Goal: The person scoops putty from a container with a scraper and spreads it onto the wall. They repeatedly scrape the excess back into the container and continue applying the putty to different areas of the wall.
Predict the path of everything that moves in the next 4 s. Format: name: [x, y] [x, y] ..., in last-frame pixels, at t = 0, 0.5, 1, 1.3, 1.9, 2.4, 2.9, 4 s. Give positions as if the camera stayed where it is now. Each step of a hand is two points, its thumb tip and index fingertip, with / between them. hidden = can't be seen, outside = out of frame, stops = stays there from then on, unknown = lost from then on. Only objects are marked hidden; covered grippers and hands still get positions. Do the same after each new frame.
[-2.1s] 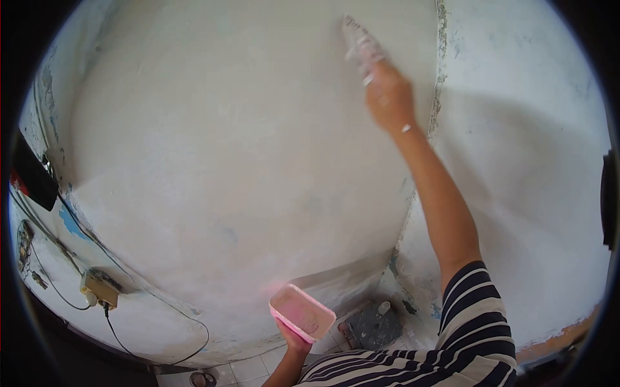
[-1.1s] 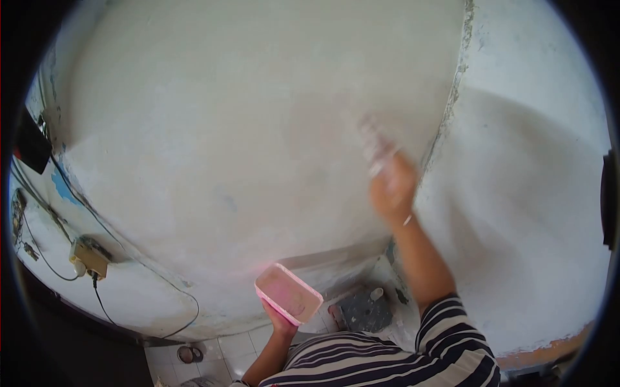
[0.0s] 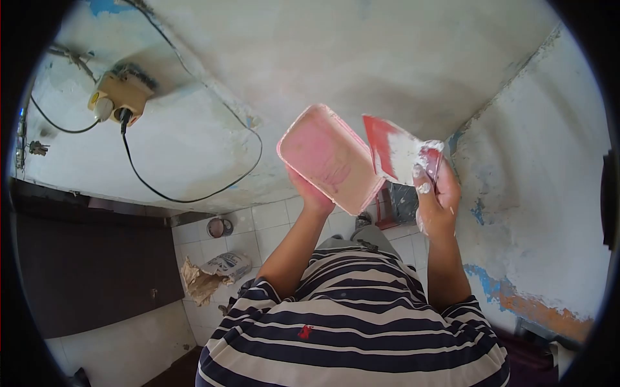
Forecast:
pink plastic container: [329, 159] [309, 167] [291, 166] [291, 169] [284, 171] stops
putty-covered red scraper: [405, 155] [322, 178] [287, 185] [284, 180] [296, 181] [321, 163] [316, 162] [297, 174]
left hand: [285, 160]/[310, 136] [274, 174]/[307, 150] [253, 178]/[274, 151] [257, 180]/[273, 154] [250, 181]/[273, 152] [241, 179]/[265, 146] [242, 181]/[266, 149] [239, 191]/[262, 157]
right hand: [419, 169]/[417, 147] [344, 197]/[337, 180] [307, 192]/[308, 184] [301, 193]/[301, 178] [313, 193]/[313, 179] [329, 185]/[332, 173] [328, 182]/[330, 169] [315, 187]/[315, 178]

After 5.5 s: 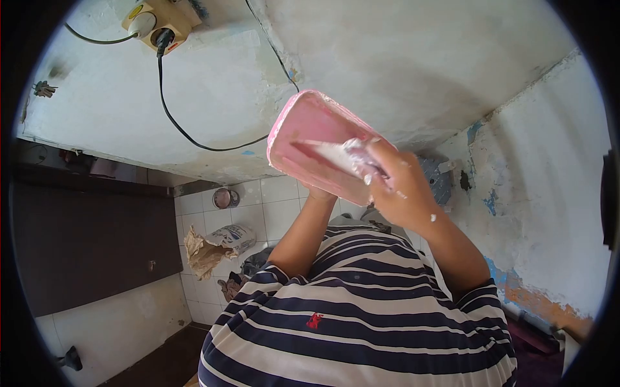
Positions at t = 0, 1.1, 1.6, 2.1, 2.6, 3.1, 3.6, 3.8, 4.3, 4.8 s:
pink plastic container: [325, 145] [345, 139] [354, 142] [351, 140] [347, 135] [350, 141] [336, 139] [342, 139] [333, 142] [347, 144]
putty-covered red scraper: [343, 157] [353, 150] [364, 160] [372, 148] [364, 157] [365, 160] [370, 152] [358, 160] [374, 152] [387, 156]
left hand: [304, 154]/[330, 131] [300, 133]/[324, 109] [314, 125]/[350, 116] [309, 127]/[339, 110] [306, 126]/[331, 105] [307, 133]/[330, 111] [306, 143]/[327, 117] [307, 147]/[324, 120] [296, 157]/[322, 127] [300, 154]/[332, 124]
right hand: [366, 170]/[364, 158] [370, 163]/[373, 148] [379, 174]/[384, 146] [386, 165]/[386, 146] [385, 166]/[383, 145] [389, 166]/[387, 149] [383, 169]/[387, 148] [378, 175]/[383, 151] [386, 173]/[387, 154] [401, 176]/[402, 158]

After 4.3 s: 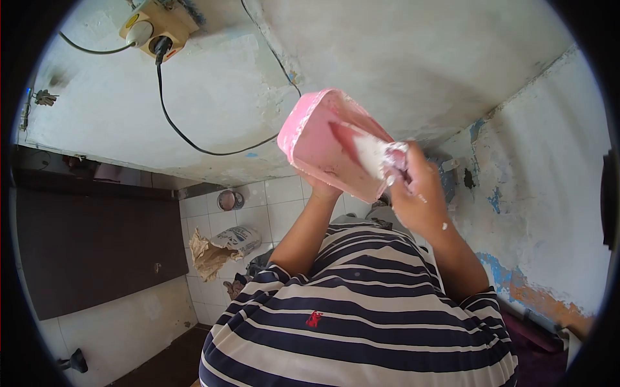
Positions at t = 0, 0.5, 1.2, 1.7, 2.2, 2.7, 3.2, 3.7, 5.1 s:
pink plastic container: [334, 144] [348, 146] [397, 151] [473, 181] [500, 199] [483, 183] [474, 159] [443, 144] [414, 138]
putty-covered red scraper: [374, 154] [387, 157] [447, 179] [519, 214] [530, 232] [526, 215] [513, 188] [484, 163] [452, 153]
left hand: [297, 160]/[323, 129] [301, 156]/[332, 126] [347, 158]/[372, 131] [441, 185]/[459, 160] [477, 206]/[489, 177] [454, 184]/[472, 162] [441, 152]/[462, 133] [403, 135]/[428, 120] [368, 131]/[399, 115]
right hand: [387, 175]/[387, 155] [401, 177]/[402, 159] [464, 197]/[467, 178] [522, 229]/[530, 214] [530, 245]/[539, 232] [527, 231]/[535, 217] [516, 207]/[521, 193] [488, 185]/[492, 169] [462, 174]/[464, 159]

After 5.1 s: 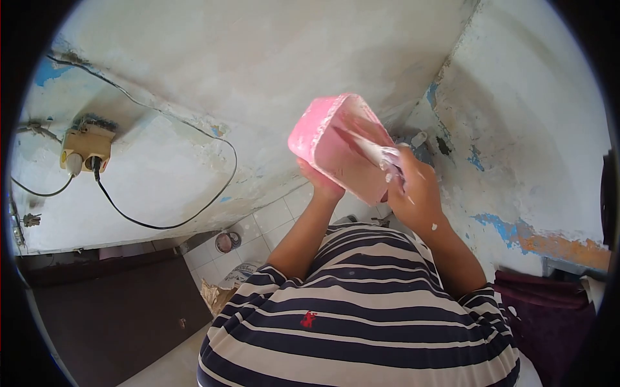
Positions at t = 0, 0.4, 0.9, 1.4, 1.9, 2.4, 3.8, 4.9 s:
pink plastic container: [342, 146] [346, 143] [341, 142] [343, 145] [342, 145] [369, 131] [430, 111] [442, 116]
putty-covered red scraper: [375, 153] [383, 150] [363, 167] [370, 151] [371, 153] [394, 138] [449, 108] [456, 118]
left hand: [290, 160]/[320, 129] [296, 159]/[325, 125] [297, 160]/[315, 127] [297, 160]/[316, 126] [298, 160]/[319, 126] [328, 116]/[364, 108] [414, 112]/[431, 98] [421, 113]/[440, 103]
right hand: [394, 171]/[391, 155] [397, 170]/[395, 153] [385, 181]/[382, 161] [387, 170]/[385, 152] [391, 168]/[389, 153] [415, 152]/[410, 138] [462, 117]/[452, 105] [463, 121]/[456, 115]

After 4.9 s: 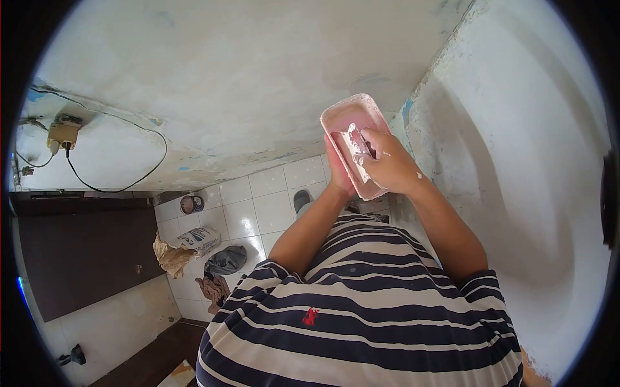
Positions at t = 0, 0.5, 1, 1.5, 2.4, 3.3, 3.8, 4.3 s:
pink plastic container: [356, 141] [354, 135] [355, 135] [362, 139] [332, 136] [248, 139] [216, 165] hidden
putty-covered red scraper: [356, 148] [362, 140] [357, 152] [364, 152] [341, 137] [299, 122] [333, 140] [348, 94]
left hand: [325, 134]/[362, 125] [321, 127]/[359, 111] [322, 124]/[353, 109] [330, 126]/[368, 117] [291, 129]/[329, 110] [225, 123]/[258, 120] [196, 152]/[219, 148] unknown
right hand: [363, 155]/[360, 144] [377, 157]/[374, 139] [367, 161]/[360, 145] [373, 158]/[371, 148] [359, 146]/[354, 127] [309, 129]/[313, 115] [342, 139]/[341, 141] [355, 91]/[354, 94]

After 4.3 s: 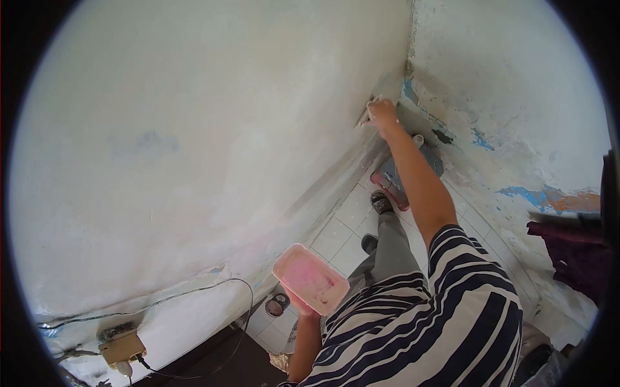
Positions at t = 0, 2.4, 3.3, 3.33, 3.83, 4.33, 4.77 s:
putty-covered red scraper: [369, 112] [377, 145] [380, 145] [371, 139] [367, 130] [362, 119] [363, 121]
right hand: [373, 105]/[373, 108] [372, 139]/[375, 138] [377, 139]/[376, 141] [375, 132]/[374, 134] [370, 124]/[366, 125] [367, 118]/[365, 119] [370, 111]/[368, 115]

